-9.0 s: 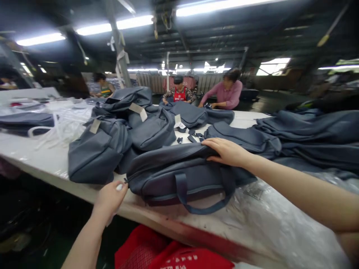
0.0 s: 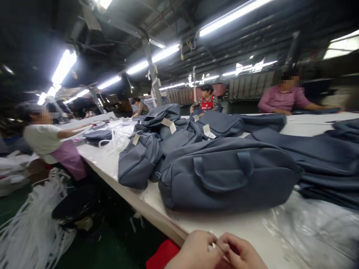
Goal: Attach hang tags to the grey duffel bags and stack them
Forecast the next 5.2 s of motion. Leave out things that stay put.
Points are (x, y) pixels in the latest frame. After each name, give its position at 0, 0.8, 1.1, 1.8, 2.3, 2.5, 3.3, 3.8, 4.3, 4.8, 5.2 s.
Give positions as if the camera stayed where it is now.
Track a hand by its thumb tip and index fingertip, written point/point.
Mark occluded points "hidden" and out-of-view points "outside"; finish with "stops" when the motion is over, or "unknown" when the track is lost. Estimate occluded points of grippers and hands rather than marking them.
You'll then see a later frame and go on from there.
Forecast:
grey duffel bag: (227, 176) (212, 179) (212, 180) (216, 190) (226, 187) (226, 195) (219, 183) (219, 185) (218, 184) (217, 184) (222, 183)
black and pink hang tags: hidden (177, 221) (163, 191) (174, 200) (186, 209) (192, 214) (210, 183) (207, 205) (220, 215) (210, 209) (219, 202)
crumpled white cloth: hidden (166, 223) (153, 189) (185, 175) (176, 174) (181, 194) (178, 191) (179, 202) (190, 210) (182, 191) (159, 190)
left hand: (226, 246)/(225, 253) (174, 208)/(176, 214) (161, 180)/(163, 184) (189, 174)/(190, 174) (210, 174)/(207, 183) (204, 165)/(206, 174) (193, 162)/(201, 171) (192, 170)/(200, 175) (201, 174)/(205, 176) (190, 168)/(187, 178) (161, 174)/(162, 175)

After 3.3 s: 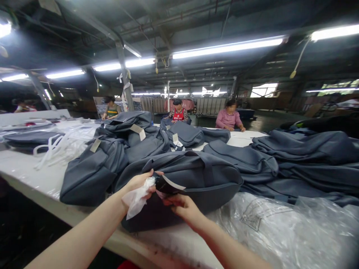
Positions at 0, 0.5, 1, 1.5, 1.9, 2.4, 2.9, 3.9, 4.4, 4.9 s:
grey duffel bag: (179, 187) (179, 188) (179, 188) (177, 189) (179, 187) (176, 187) (179, 185) (163, 199) (135, 146) (123, 123)
black and pink hang tags: (168, 186) (163, 207) (169, 212) (166, 210) (172, 201) (135, 210) stops
crumpled white cloth: (137, 198) (136, 209) (145, 214) (140, 196) (116, 199) hidden hidden hidden hidden hidden
left hand: (155, 168)/(163, 175) (154, 175)/(162, 180) (159, 177)/(165, 180) (151, 172)/(147, 183) (120, 182)/(122, 183) (110, 212)/(113, 216) (115, 212)/(117, 215) (115, 211)/(120, 211) (118, 206)/(123, 207) unknown
right hand: (169, 217)/(161, 203) (180, 207)/(173, 201) (169, 220)/(174, 191) (172, 209)/(169, 210) (179, 199)/(180, 189) (179, 176)/(176, 155) (180, 176)/(175, 154) (174, 188)/(176, 188) unknown

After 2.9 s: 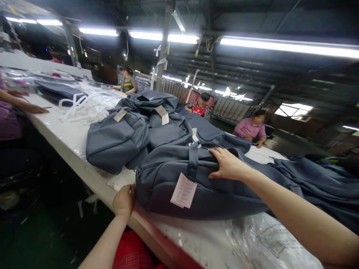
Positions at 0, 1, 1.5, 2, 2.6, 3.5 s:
grey duffel bag: (205, 183) (196, 193) (172, 145) (151, 101) stops
crumpled white cloth: hidden hidden hidden hidden (178, 228) (193, 215)
left hand: (133, 186)/(133, 188) (133, 185)/(137, 186) (134, 181)/(138, 182) unknown
right hand: (211, 175)/(209, 151) (220, 191)/(221, 191) unknown

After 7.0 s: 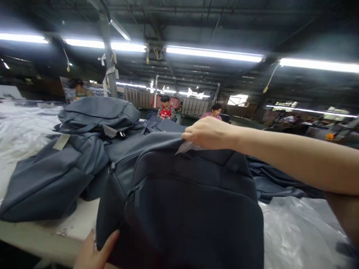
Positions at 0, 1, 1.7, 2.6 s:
grey duffel bag: (182, 202) (183, 175) (181, 174) (191, 183)
crumpled white cloth: (94, 238) (117, 197) (179, 158) (159, 155)
small white cloth piece: (187, 146) (179, 165) (202, 152) (203, 152)
left hand: (113, 224)/(110, 216) (128, 198)/(127, 189) (187, 154)/(178, 160) (165, 152)/(160, 157)
right hand: (189, 139)/(190, 141) (180, 162)/(179, 163) (207, 149)/(204, 144) (211, 147)/(207, 148)

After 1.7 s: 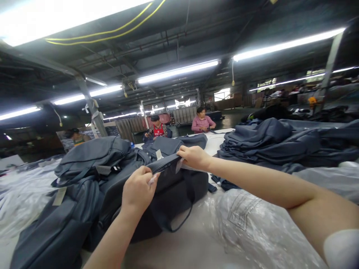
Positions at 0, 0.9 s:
grey duffel bag: (157, 194) (166, 200)
crumpled white cloth: (153, 179) (137, 182)
left hand: (158, 174)/(153, 182) (142, 178)/(140, 183)

